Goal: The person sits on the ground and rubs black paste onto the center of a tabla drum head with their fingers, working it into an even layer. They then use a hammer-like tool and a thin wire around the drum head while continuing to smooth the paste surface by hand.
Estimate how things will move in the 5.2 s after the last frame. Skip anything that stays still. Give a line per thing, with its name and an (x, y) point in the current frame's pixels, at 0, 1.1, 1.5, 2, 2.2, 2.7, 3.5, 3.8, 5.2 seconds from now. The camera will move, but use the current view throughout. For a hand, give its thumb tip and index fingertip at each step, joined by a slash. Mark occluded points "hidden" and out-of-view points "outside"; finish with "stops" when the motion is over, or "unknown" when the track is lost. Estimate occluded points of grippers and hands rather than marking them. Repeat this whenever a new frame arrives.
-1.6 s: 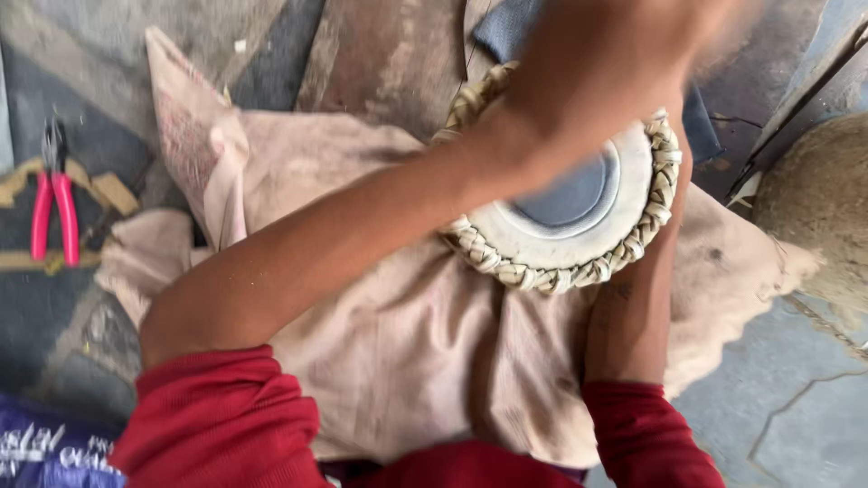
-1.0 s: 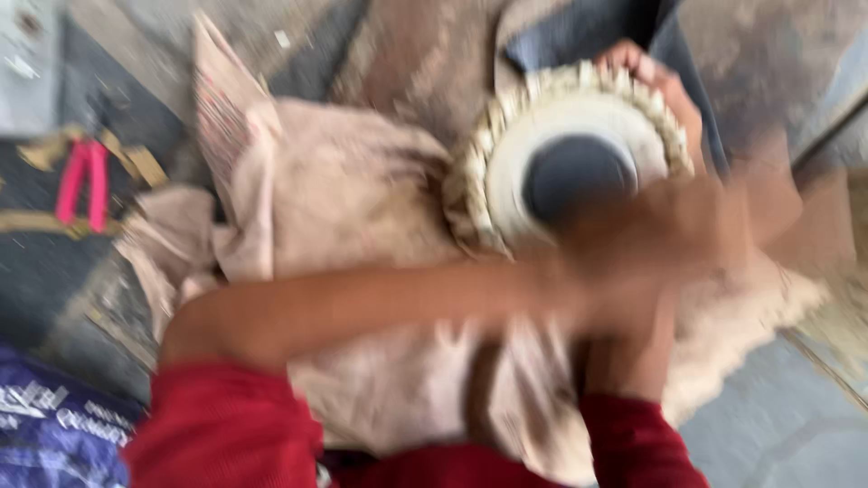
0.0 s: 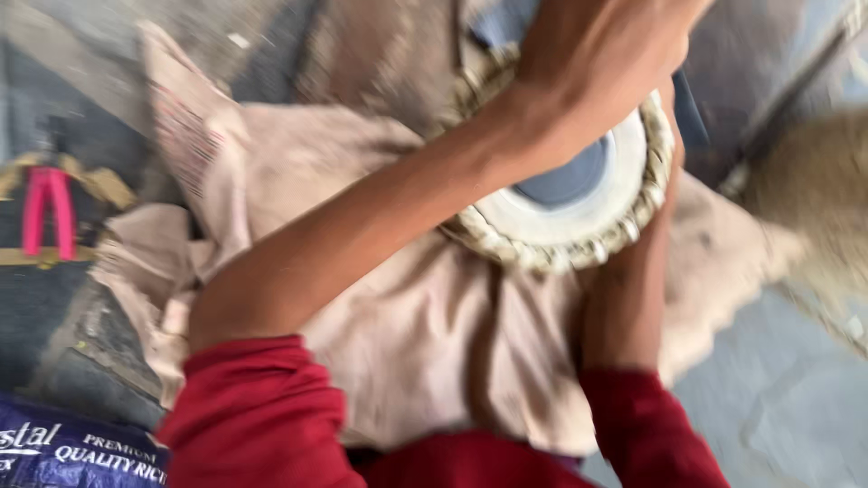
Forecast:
tabla drum with braided rim: (556, 160) (571, 186) (585, 176) (592, 159) (590, 161) (576, 161) (570, 144) (573, 143) (579, 151)
right hand: (634, 61)/(596, 59) (658, 80)/(631, 47) (669, 68)/(626, 61) (666, 55)/(624, 50) (663, 56)/(622, 50) (658, 84)/(637, 52) (635, 52)/(639, 4) (619, 48)/(583, 39) (633, 56)/(604, 66)

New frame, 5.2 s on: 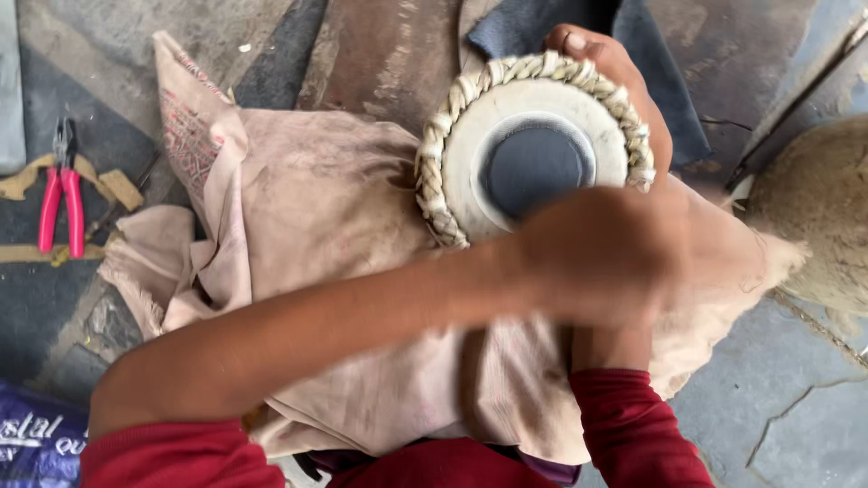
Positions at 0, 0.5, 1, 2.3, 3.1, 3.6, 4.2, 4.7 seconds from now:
smooth black polishing stone: hidden hidden hidden (446, 58) (443, 72) (444, 74) (439, 95) (517, 186)
left hand: (622, 140)/(603, 152) (623, 166)/(600, 178) (526, 1)/(486, 33) outside/(456, 39) (516, 2)/(452, 53) (518, 5)/(454, 57) (517, 27)/(451, 80) (519, 131)/(530, 94)
right hand: (606, 75)/(580, 84) (616, 78)/(592, 81) (713, 74)/(725, 39) (546, 283)/(577, 211) (533, 271)/(523, 225) (529, 290)/(551, 222) (515, 318)/(494, 237) (513, 202)/(554, 92)

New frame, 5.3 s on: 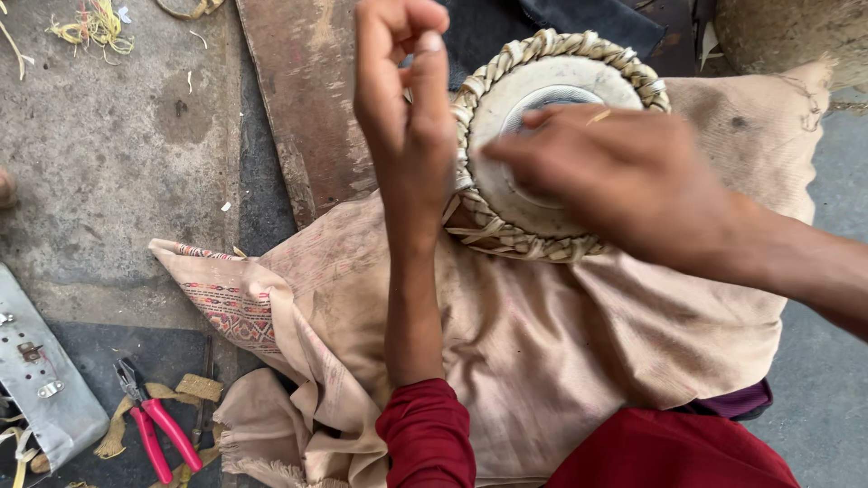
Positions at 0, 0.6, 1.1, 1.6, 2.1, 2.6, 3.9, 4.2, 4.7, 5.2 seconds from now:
left hand: (430, 38)/(442, 37) (501, 63)/(523, 18) (452, 27)/(472, 17) (523, 91)/(507, 40) (537, 90)/(505, 53) (476, 60)/(486, 40) (503, 77)/(483, 41) (524, 95)/(514, 53) (522, 104)/(505, 66) (509, 97)/(494, 67)
right hand: (520, 169)/(491, 150) (520, 235)/(479, 165) (508, 205)/(473, 139) (546, 214)/(519, 149) (545, 246)/(520, 182) (522, 283)/(494, 223) (518, 224)/(514, 168) (523, 239)/(519, 182) (529, 228)/(534, 180) (539, 178)/(550, 146)

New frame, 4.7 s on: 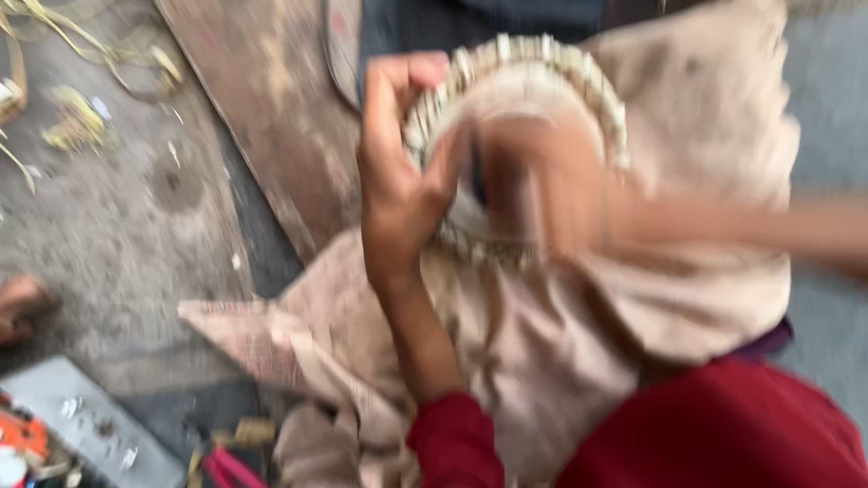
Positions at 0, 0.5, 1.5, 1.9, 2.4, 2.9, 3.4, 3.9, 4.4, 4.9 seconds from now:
tabla drum with braided rim: (515, 152) (513, 155) (520, 157) (517, 149) (517, 157) (517, 157) (517, 157) (517, 157) (564, 115) (592, 87)
smooth black polishing stone: hidden hidden hidden hidden (739, 235) (740, 240) (738, 231) (516, 209) (588, 83) (665, 11)
left hand: (466, 118)/(439, 88) (453, 114)/(429, 91) (399, 97)/(408, 86) (402, 111)/(415, 83) (487, 217)/(480, 168) (524, 243)/(474, 176) (582, 228)/(532, 154) (553, 287)/(432, 126) (591, 231)/(440, 72) (657, 157)/(552, 52)
right hand: (497, 238)/(498, 185) (497, 186)/(508, 146) (468, 154)/(495, 125) (646, 114)/(626, 129) (786, 180)/(737, 210) (780, 193)/(741, 222) (805, 174)/(741, 204) (527, 226)/(542, 198) (580, 31)/(580, 69) outside/(632, 10)

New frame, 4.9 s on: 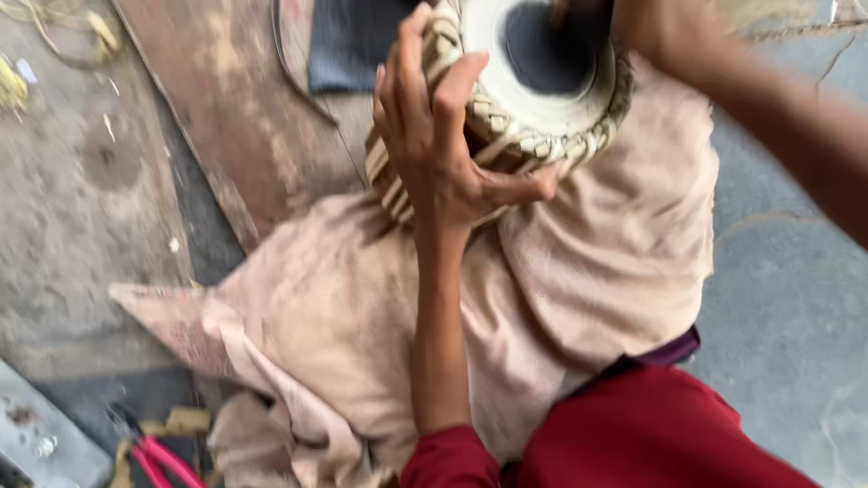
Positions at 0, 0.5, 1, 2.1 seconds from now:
tabla drum with braided rim: (513, 89) (517, 77) (493, 76) (445, 128)
smooth black polishing stone: (589, 22) (603, 30) (567, 80) (489, 40)
left hand: (573, 163)/(474, 51) (568, 171)/(484, 57) (557, 191)/(454, 81) (487, 256)/(366, 169)
right hand: outside/(561, 18) outside/(572, 38) outside/(558, 26) outside/(517, 1)

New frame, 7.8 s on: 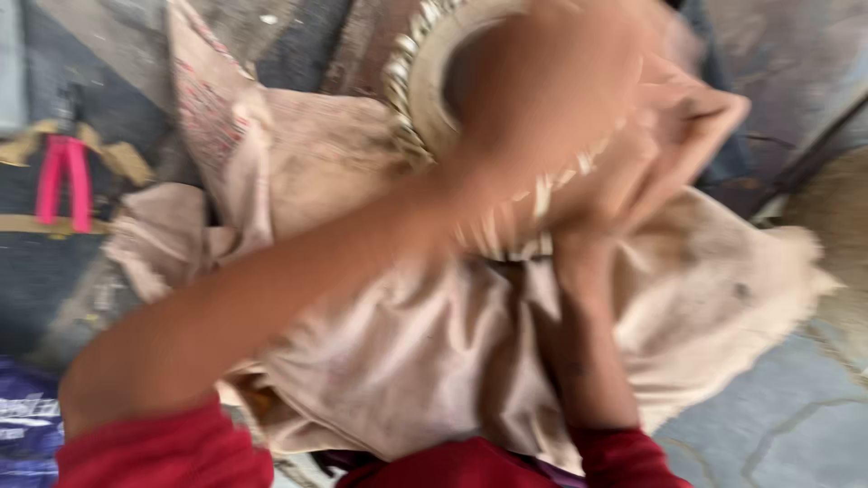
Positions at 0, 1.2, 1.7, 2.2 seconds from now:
tabla drum with braided rim: (499, 115) (512, 107) (530, 106) (586, 192)
right hand: (667, 130)/(667, 101) (651, 106)/(659, 84) (658, 132)/(667, 119) (743, 177)/(739, 168)

